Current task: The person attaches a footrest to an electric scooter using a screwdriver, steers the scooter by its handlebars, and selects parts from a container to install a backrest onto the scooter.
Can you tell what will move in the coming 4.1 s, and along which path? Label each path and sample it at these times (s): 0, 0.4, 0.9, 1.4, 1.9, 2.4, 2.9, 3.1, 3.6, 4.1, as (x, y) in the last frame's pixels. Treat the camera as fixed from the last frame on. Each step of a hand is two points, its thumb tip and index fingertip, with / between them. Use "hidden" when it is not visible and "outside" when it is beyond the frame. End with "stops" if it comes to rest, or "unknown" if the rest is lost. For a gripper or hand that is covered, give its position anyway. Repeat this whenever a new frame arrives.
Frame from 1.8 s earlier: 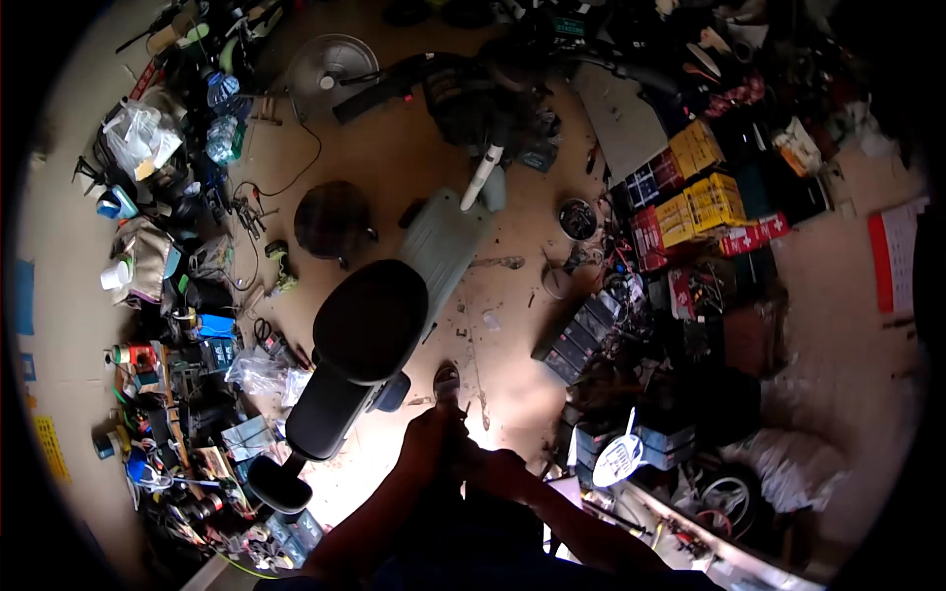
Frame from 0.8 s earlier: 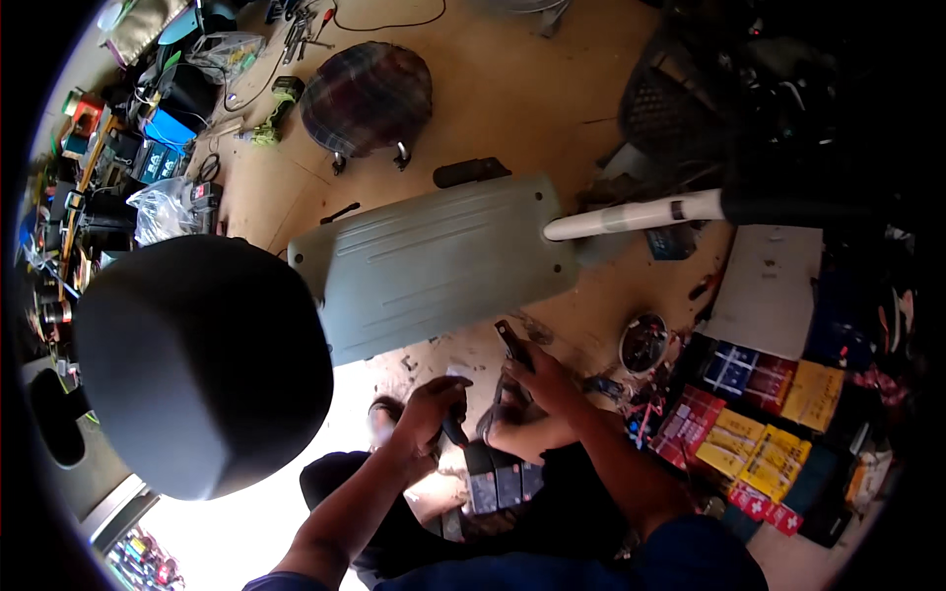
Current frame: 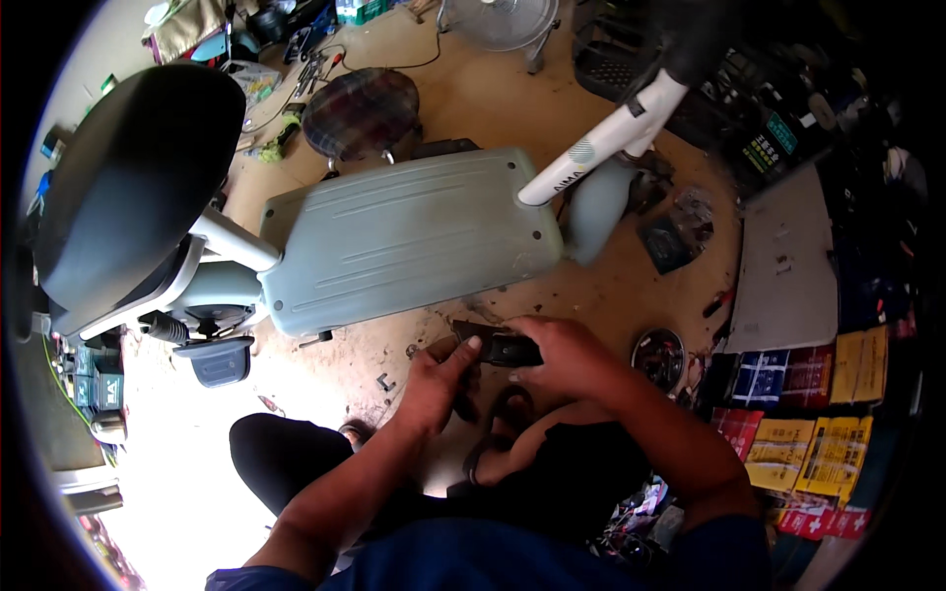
black folding footrest: (500, 346) (529, 347) (489, 352) (465, 332) (475, 342) (478, 342) (478, 357) (475, 361) (478, 365) (471, 344)
red and black T-handle screwdriver: (464, 402) (453, 418) (456, 413) (453, 395) (450, 401) (454, 398) (444, 422) (439, 425) (438, 426) (450, 413)
left hand: (474, 339)/(481, 358) (468, 349)/(476, 373) (450, 340)/(468, 365) (431, 334)/(470, 343) (440, 341)/(480, 348) (444, 339)/(480, 348) (445, 351)/(460, 374) (443, 354)/(460, 374) (447, 357)/(459, 386) (440, 345)/(458, 369)
right hand: (517, 375)/(511, 323) (511, 372)/(507, 358) (485, 368)/(475, 360) (478, 377)/(487, 354) (466, 385)/(471, 369) (474, 387)/(481, 375) (522, 355)/(525, 344) (520, 360)/(522, 348) (523, 359)/(523, 349) (495, 397)/(491, 406)

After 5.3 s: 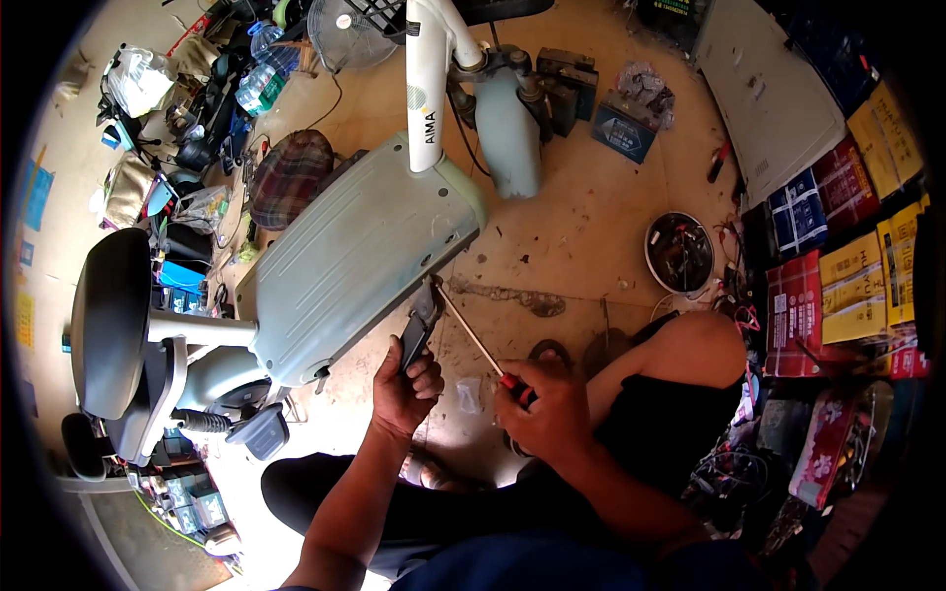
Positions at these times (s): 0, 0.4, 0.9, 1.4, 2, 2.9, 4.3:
black folding footrest: (420, 322) (423, 324) (439, 307) (444, 274) (438, 276) (443, 270) (439, 268)
red and black T-handle screwdriver: (500, 372) (500, 374) (524, 344) (514, 317) (516, 309) (522, 310) (522, 304)
left hand: (388, 337)/(423, 351) (390, 338)/(424, 354) (406, 315)/(424, 332) (421, 281)/(428, 300) (418, 283)/(425, 299) (481, 255)/(484, 248) (477, 253)/(478, 244)
right hand: (502, 388)/(506, 370) (504, 393)/(507, 375) (521, 358)/(533, 339) (513, 317)/(515, 316) (530, 302)/(520, 311) (558, 331)/(558, 320) (554, 302)/(535, 309)

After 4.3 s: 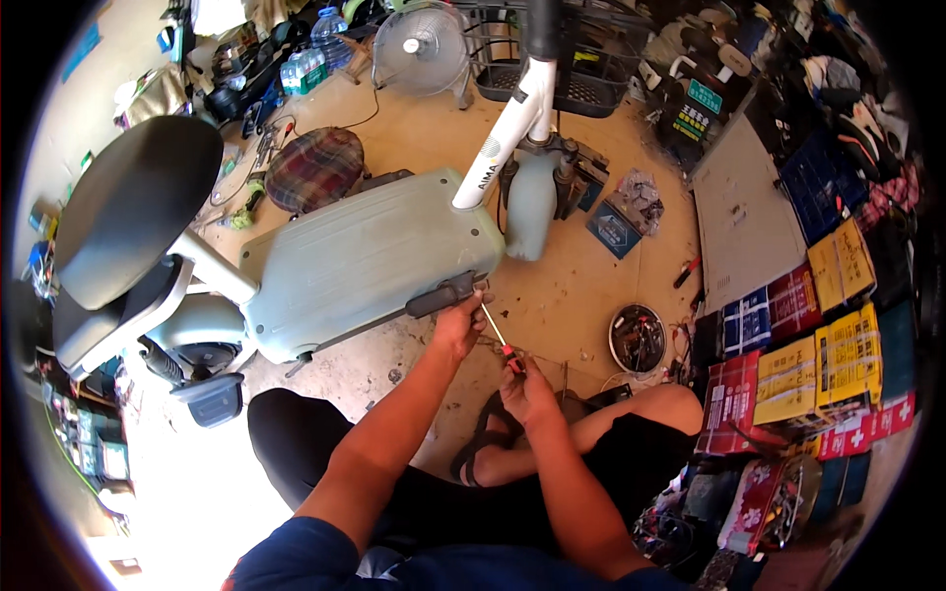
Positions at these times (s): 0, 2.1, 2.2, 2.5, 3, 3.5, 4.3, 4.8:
right hand: (535, 351)/(515, 354) (525, 364)/(512, 362) (525, 366)/(520, 362) (528, 354)/(513, 359) (509, 363)/(515, 357) (530, 359)/(506, 356) (502, 368)/(521, 351) (521, 354)/(506, 354)

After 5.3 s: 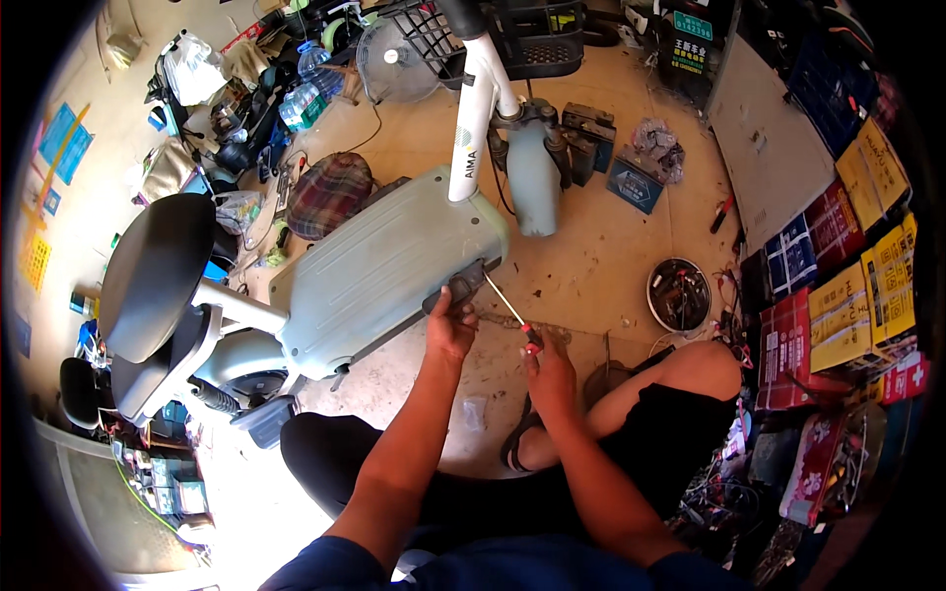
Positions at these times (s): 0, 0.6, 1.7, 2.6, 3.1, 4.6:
black folding footrest: (457, 288) (458, 290) (486, 297) stops
red and black T-handle screwdriver: (525, 327) (528, 340) (524, 343) (504, 363) (504, 367) (501, 352)
left hand: (443, 285)/(455, 286) (429, 300)/(436, 305) (459, 322)/(470, 316) (435, 301)/(450, 304) (436, 297)/(449, 302) (478, 283)/(481, 278)
right hand: (528, 347)/(545, 332) (535, 350)/(532, 349) (537, 356)/(533, 354) (516, 376)/(518, 375) (515, 382)/(520, 377) (505, 367)/(510, 365)

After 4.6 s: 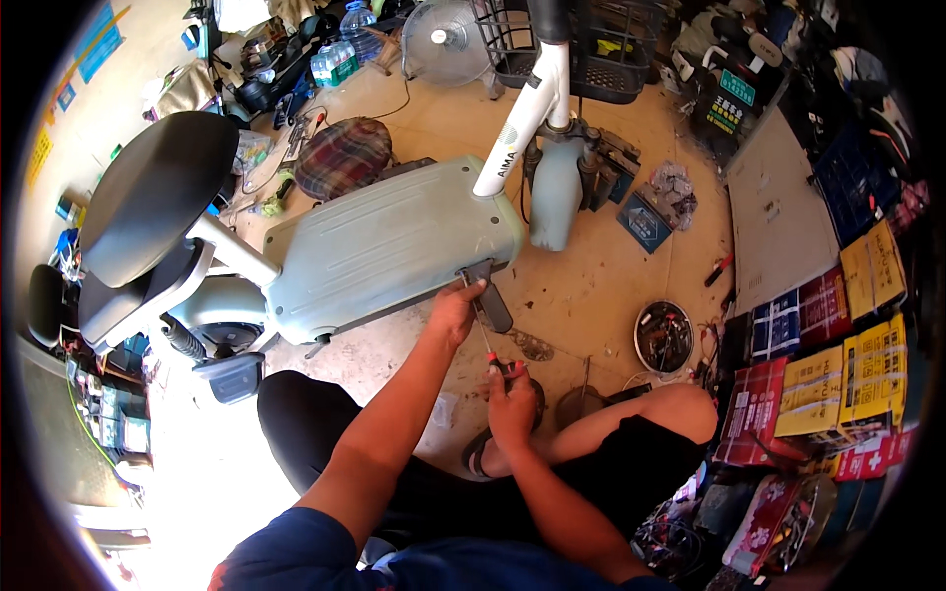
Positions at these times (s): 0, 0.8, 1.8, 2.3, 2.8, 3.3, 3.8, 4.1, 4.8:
left hand: (481, 280)/(484, 276) (487, 295)/(480, 311) (476, 293)/(477, 306) (476, 292)/(477, 302) (485, 306)/(478, 316) (485, 303)/(480, 301) (485, 294)/(478, 297) stops
right hand: (494, 370)/(498, 370) (532, 354)/(509, 355) (504, 366)/(503, 367) (516, 358)/(509, 357) (514, 358)/(496, 366) (535, 367)/(509, 370) (507, 366)/(514, 369) (532, 355)/(502, 364) (533, 353)/(523, 351)

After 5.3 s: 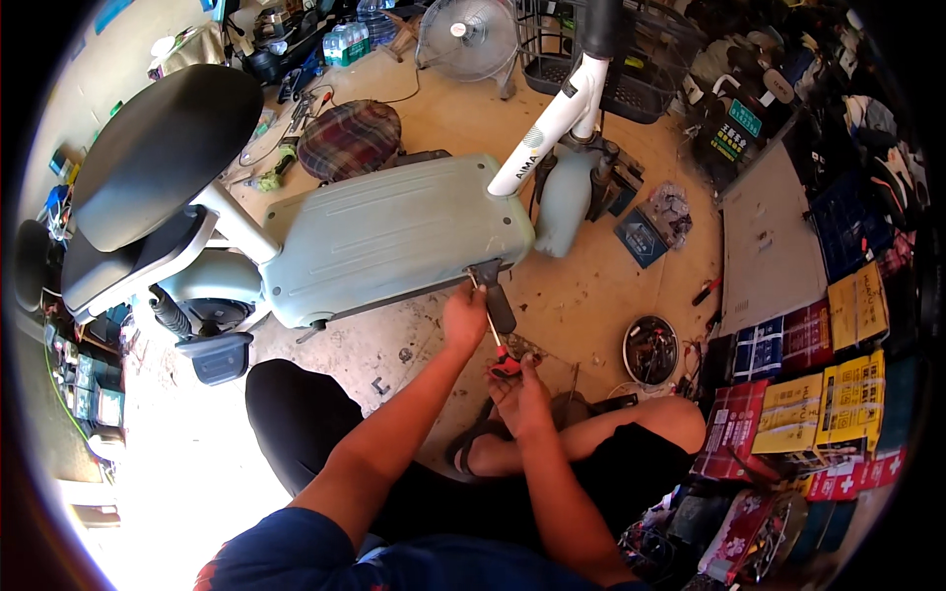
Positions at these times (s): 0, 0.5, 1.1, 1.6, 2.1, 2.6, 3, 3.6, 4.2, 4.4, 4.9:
right hand: (527, 356)/(503, 356) (513, 356)/(492, 361) (508, 366)/(515, 360) (503, 363)/(479, 376) (518, 364)/(505, 368) (499, 364)/(503, 367) (528, 370)/(511, 368) (486, 380)/(508, 354) (483, 376)/(502, 354) (484, 374)/(500, 350) (502, 346)/(490, 348)

